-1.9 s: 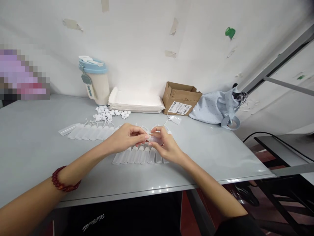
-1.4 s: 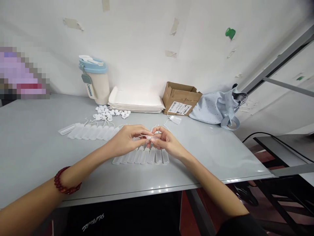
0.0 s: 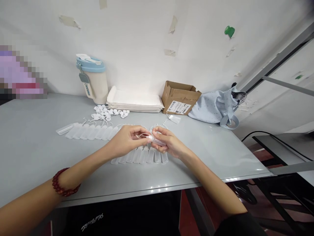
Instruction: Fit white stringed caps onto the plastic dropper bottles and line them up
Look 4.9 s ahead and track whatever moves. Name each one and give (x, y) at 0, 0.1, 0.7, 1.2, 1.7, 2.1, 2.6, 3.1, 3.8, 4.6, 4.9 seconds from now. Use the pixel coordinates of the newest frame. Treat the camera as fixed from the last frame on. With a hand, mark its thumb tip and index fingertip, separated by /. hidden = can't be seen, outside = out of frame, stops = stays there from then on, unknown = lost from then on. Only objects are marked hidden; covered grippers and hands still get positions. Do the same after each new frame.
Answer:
translucent dropper bottle: (158, 142) (157, 139) (152, 131) (153, 131) (153, 131) (154, 131) (154, 131) (155, 132) (176, 113) (177, 116) (176, 117)
small white cap: (150, 138) (149, 136) (146, 131) (144, 131) (147, 131) (146, 130) (147, 131) (148, 131) (171, 108) (172, 112) (171, 116)
left hand: (153, 140)/(152, 138) (151, 136)/(150, 136) (149, 131)/(145, 131) (148, 127)/(144, 136) (151, 130)/(145, 140) (150, 129)/(144, 140) (149, 132)/(148, 137) (147, 133)/(148, 136) (107, 115)/(111, 116) (114, 116)/(114, 118) (113, 117)/(110, 120)
right hand: (152, 131)/(155, 135) (153, 130)/(154, 133) (155, 129)/(154, 134) (154, 133)/(151, 128) (155, 129)/(155, 133) (156, 128)/(155, 128) (156, 129)/(155, 130) (156, 128)/(160, 138) (177, 114)/(174, 111) (178, 117)/(178, 113) (177, 118)/(177, 113)

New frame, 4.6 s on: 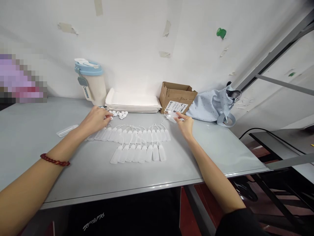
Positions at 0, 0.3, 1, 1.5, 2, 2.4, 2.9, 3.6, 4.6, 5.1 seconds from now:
translucent dropper bottle: (167, 135) (167, 135) (167, 135) (168, 135) (168, 123) (152, 130) (150, 134) stops
small white cap: hidden (110, 118) (118, 117) (121, 118) (132, 123) (144, 130) (145, 132) stops
left hand: (112, 118)/(113, 119) (111, 118)/(109, 121) (119, 117)/(118, 115) (122, 119)/(121, 118) (135, 125)/(134, 125) (147, 130)/(147, 131) (147, 133)/(148, 134) (146, 132)/(147, 134) (146, 135)/(148, 134) (147, 136)/(148, 136)
right hand: (175, 117)/(176, 112) (175, 117)/(174, 113) (167, 127)/(166, 124) (167, 144)/(164, 132) (168, 130)/(162, 120) (152, 135)/(146, 127) (152, 137)/(144, 129) (148, 138)/(148, 131) (146, 138)/(149, 133) (147, 138)/(150, 133)

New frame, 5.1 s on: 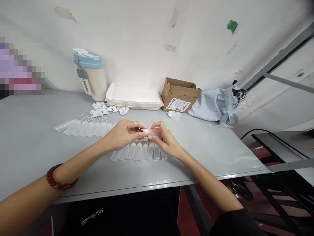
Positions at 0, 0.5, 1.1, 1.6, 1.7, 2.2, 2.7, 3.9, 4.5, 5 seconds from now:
translucent dropper bottle: (154, 134) (152, 130) (152, 129) (153, 128) (153, 128) (165, 116) (175, 115) stops
small white cap: (147, 131) (144, 129) (146, 129) (145, 128) (145, 128) (159, 114) (170, 113) stops
translucent dropper bottle: (165, 133) (165, 133) (165, 133) (165, 133) (165, 133) (165, 133) (165, 133) (165, 133) (166, 133) (166, 120)
small white cap: hidden hidden hidden hidden hidden hidden hidden (123, 117) (123, 117) (141, 121)
left hand: (149, 133)/(149, 134) (146, 125)/(140, 136) (148, 130)/(146, 134) (148, 129)/(145, 135) (147, 130)/(145, 134) (123, 111)/(125, 111) (123, 114)/(124, 116) (123, 118)/(125, 116) (124, 118)/(122, 119) (144, 123)/(140, 124)
right hand: (148, 136)/(152, 131) (148, 135)/(151, 128) (155, 125)/(157, 136) (154, 129)/(152, 131) (154, 129)/(153, 133) (166, 116)/(168, 124) (173, 118)/(175, 123) (166, 131)/(164, 125) (166, 140)/(163, 128) (168, 130)/(163, 117)

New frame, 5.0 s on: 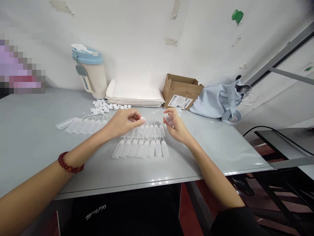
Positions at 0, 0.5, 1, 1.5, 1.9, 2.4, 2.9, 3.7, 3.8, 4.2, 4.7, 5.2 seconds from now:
translucent dropper bottle: (167, 117) (155, 123) (155, 127) (155, 129) (155, 130) (157, 130) (158, 131) (159, 131) (159, 132) (160, 134) (155, 121) (154, 124)
small white cap: (142, 119) (148, 122) (149, 124) (149, 127) (148, 127) (150, 128) (150, 129) (152, 130) (151, 130) (152, 132) (145, 121) (147, 123)
left hand: (145, 121)/(141, 122) (152, 124)/(151, 123) (151, 125)/(152, 126) (151, 128)/(152, 129) (151, 126)/(152, 129) (153, 129)/(153, 126) (152, 129)/(152, 130) (154, 131)/(154, 130) (153, 130)/(154, 130) (154, 133)/(156, 132) (150, 124)/(147, 121) (150, 125)/(149, 124)
right hand: (169, 127)/(164, 114) (155, 130)/(153, 120) (154, 130)/(150, 123) (152, 133)/(152, 122) (150, 132)/(155, 124) (153, 128)/(156, 125) (152, 132)/(155, 126) (157, 132)/(157, 129) (156, 136)/(156, 129) (157, 139)/(156, 126) (158, 124)/(157, 120) (158, 118)/(162, 131)

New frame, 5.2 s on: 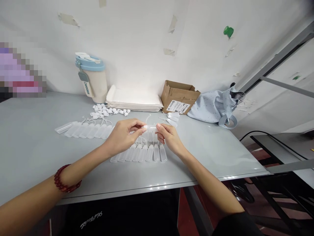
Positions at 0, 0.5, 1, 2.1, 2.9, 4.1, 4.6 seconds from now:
translucent dropper bottle: (153, 128) (153, 127) (152, 129) (153, 126) (167, 117) (171, 122) (173, 124)
small white cap: (146, 128) (144, 127) (145, 128) (145, 126) (162, 114) (166, 120) (168, 121)
left hand: (149, 129)/(148, 128) (148, 126)/(145, 131) (149, 127)/(143, 136) (147, 123)/(138, 137) (143, 119)/(143, 121) (130, 116)/(130, 120) (131, 116)/(126, 124)
right hand: (157, 123)/(160, 135) (154, 129)/(152, 126) (155, 127)/(155, 133) (158, 124)/(157, 130) (170, 114)/(172, 122) (167, 124)/(166, 123) (165, 142)/(165, 139)

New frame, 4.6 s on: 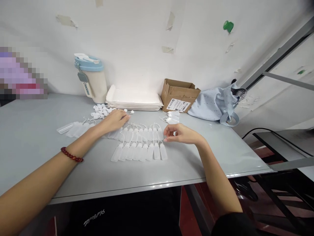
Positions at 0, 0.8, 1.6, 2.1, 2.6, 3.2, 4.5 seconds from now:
translucent dropper bottle: (163, 151) (162, 151) (163, 145) (158, 130) (154, 130) (152, 133) (152, 132)
small white cap: hidden hidden (130, 111) (146, 131) (148, 130) (146, 128) (147, 131)
left hand: (131, 116)/(126, 124) (131, 113)/(132, 115) (135, 119)/(135, 120) (150, 134)/(149, 131) (150, 131)/(150, 130) (149, 130)/(148, 127) (150, 131)/(149, 130)
right hand: (164, 140)/(165, 138) (162, 165)/(160, 146) (165, 154)/(160, 138) (158, 141)/(160, 123) (152, 138)/(151, 120) (149, 140)/(148, 127) (150, 137)/(147, 128)

